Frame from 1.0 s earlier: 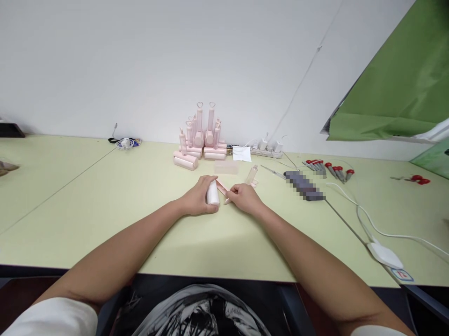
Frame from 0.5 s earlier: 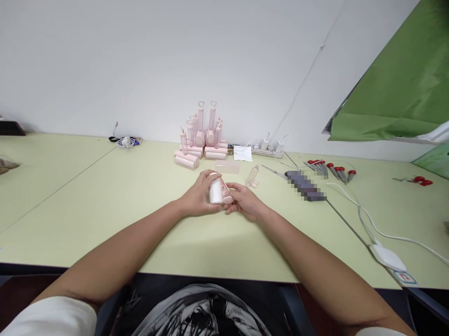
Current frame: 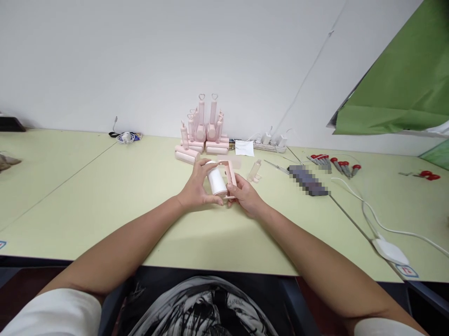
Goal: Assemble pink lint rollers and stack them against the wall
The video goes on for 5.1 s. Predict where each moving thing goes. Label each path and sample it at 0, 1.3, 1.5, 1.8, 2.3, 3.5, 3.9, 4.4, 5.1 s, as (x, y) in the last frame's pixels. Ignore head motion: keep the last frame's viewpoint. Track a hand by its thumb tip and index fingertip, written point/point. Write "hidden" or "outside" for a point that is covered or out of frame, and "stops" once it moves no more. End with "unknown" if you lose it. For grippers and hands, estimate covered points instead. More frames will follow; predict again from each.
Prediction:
white adhesive roll: (217, 182) (223, 183) (223, 182) (223, 183) (225, 183) (220, 189) (228, 188) (228, 196) (227, 199)
pink roller frame: (231, 177) (232, 176) (233, 176) (234, 176) (235, 178) (234, 183) (237, 186) (236, 200) (235, 205)
left hand: (224, 208)/(219, 165) (233, 207)/(229, 173) (234, 210)/(228, 175) (234, 212)/(225, 176) (233, 213)/(231, 179) (228, 180)/(219, 169) (238, 193)/(225, 167) (234, 200)/(227, 180) (233, 203)/(230, 185)
right hand: (225, 185)/(222, 176) (232, 175)/(220, 178) (231, 174)/(221, 178) (234, 172)/(222, 180) (236, 171)/(223, 181) (226, 182)/(228, 170) (238, 174)/(239, 162) (231, 175)/(226, 177) (233, 175)/(229, 182)

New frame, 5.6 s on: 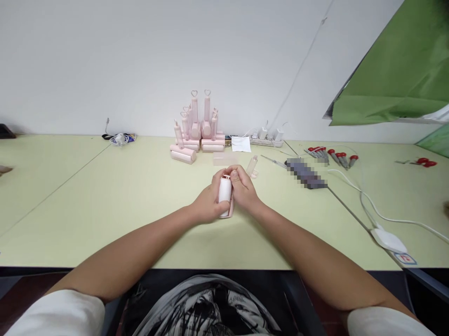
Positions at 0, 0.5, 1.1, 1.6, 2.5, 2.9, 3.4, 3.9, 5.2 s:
white adhesive roll: (224, 195) (213, 187) (202, 180) (198, 179) (203, 185) (204, 187) hidden hidden (175, 191)
pink roller frame: (231, 198) (221, 189) (211, 182) (206, 180) (211, 189) (212, 189) hidden hidden (184, 191)
clear roller handle: (251, 166) (251, 167) (243, 165) (218, 185) (223, 192) (223, 193) (223, 192) (216, 191) hidden
pink heart-shaped end cap: (254, 175) (254, 175) (254, 175) (254, 175) (254, 175) (254, 175) (254, 175) (241, 178) (218, 202)
left hand: (227, 205)/(227, 169) (216, 193)/(213, 166) (206, 181)/(209, 161) (205, 178)/(210, 160) (208, 188)/(212, 169) (211, 189)/(213, 170) (218, 196)/(221, 191) (206, 194)/(212, 189) (211, 201)/(210, 203)
right hand: (231, 169)/(226, 175) (246, 164)/(248, 161) (238, 171)/(239, 165) (222, 190)/(217, 183) (218, 195)/(214, 190) (218, 194)/(219, 191) (225, 181)/(226, 182) (241, 176)/(243, 181) (217, 202)/(225, 210)

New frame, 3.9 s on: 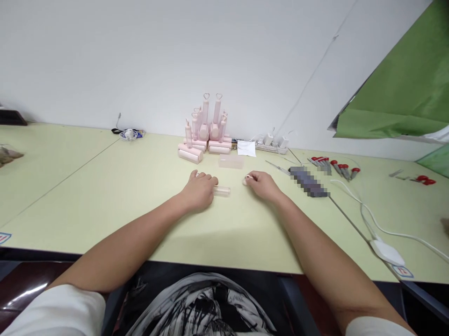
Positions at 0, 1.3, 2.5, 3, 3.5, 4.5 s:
white adhesive roll: hidden (181, 188) hidden (188, 190) (200, 174) hidden
pink roller frame: hidden (190, 189) (191, 196) (195, 195) (209, 180) (209, 181)
clear roller handle: (222, 191) hidden (212, 192) (210, 199) (220, 187) (220, 186)
pink heart-shaped end cap: (246, 180) (224, 201) (228, 193) (229, 193) (231, 192) (228, 190)
translucent roller cover: (231, 162) (231, 162) (234, 161) (205, 156) (195, 167) (203, 176)
left hand: (211, 193)/(217, 189) (215, 201)/(214, 203) (229, 165)/(234, 152) (208, 157)/(199, 148) (197, 169)/(197, 164) (208, 173)/(206, 176)
right hand: (246, 179)/(247, 184) (222, 202)/(229, 210) (225, 187)/(233, 202) (212, 206)/(214, 202) (225, 194)/(225, 191) (224, 191)/(225, 188)

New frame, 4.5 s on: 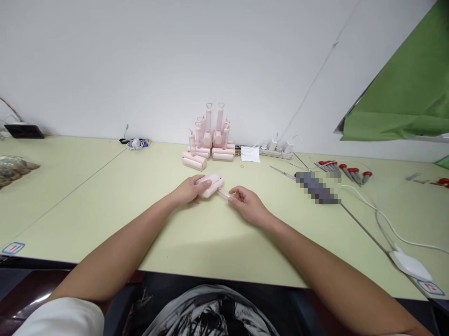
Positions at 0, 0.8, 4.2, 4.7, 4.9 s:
pink roller frame: (213, 189) (220, 164) (221, 158) stops
clear roller handle: (224, 194) (224, 151) (223, 145) stops
pink heart-shaped end cap: (232, 198) (230, 136) (224, 132) stops
translucent roller cover: (207, 184) (214, 165) (221, 163) stops
left hand: (212, 182)/(210, 184) (202, 164)/(198, 169) unknown
right hand: (229, 199)/(229, 196) (223, 137)/(226, 138) (234, 192)/(233, 194) (231, 190)/(229, 192) (231, 190)/(229, 191)

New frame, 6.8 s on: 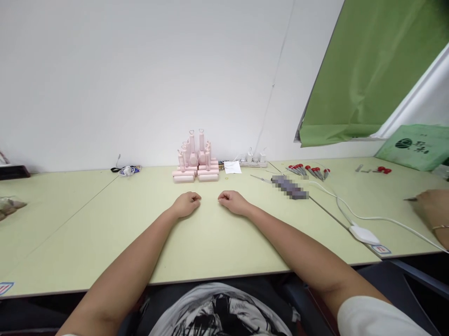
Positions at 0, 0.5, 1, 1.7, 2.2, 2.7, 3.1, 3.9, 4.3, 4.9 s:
pink lint roller with clear handle: (193, 153) (193, 153) (193, 153) (193, 153) (193, 153) (193, 152) (196, 142) (190, 167) (208, 190) (198, 202)
translucent roller cover: (193, 162) (193, 162) (193, 162) (193, 162) (193, 162) (192, 162) (195, 155) (173, 183) (181, 190) (172, 195)
white adhesive roll: hidden hidden hidden hidden hidden hidden hidden (183, 171) (204, 197) (193, 196)
left hand: (198, 203)/(200, 201) (199, 203)/(201, 201) (199, 204)/(201, 201) (202, 205)/(204, 203) (206, 205)/(209, 202) (207, 206)/(211, 203) (196, 185)/(199, 186) (184, 186)/(177, 184) (184, 193)/(187, 182) (202, 195)/(197, 188)
right hand: (220, 202)/(219, 203) (229, 191)/(227, 192) (266, 182)/(277, 175) (213, 173)/(211, 163) (194, 143)/(190, 133) (193, 136)/(192, 134) (196, 113)/(195, 113) (202, 132)/(203, 133) (223, 160)/(225, 161) (219, 192)/(220, 191)

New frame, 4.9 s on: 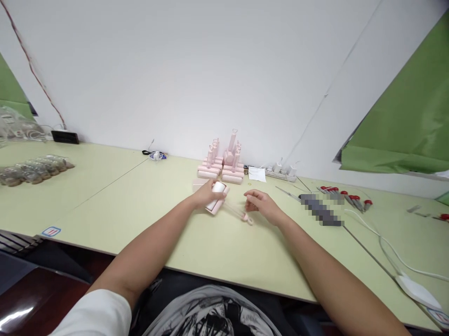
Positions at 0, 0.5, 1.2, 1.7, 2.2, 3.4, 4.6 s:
pink lint roller with clear handle: (222, 201) (226, 221) (229, 220) (232, 219) (244, 223) stops
white adhesive roll: (216, 193) (227, 208) (227, 205) (222, 198) (221, 200) (230, 196) (230, 198)
left hand: (226, 194)/(221, 186) (235, 213)/(232, 211) (236, 206)/(235, 203) (229, 192)/(228, 189) (228, 191)/(219, 186) (227, 185)/(216, 184) (227, 185)/(215, 187)
right hand: (245, 196)/(245, 195) (236, 212)/(237, 206) (236, 211)/(239, 204) (237, 208)/(235, 204) (247, 211)/(240, 206) (237, 204)/(233, 196) (238, 203)/(233, 198)

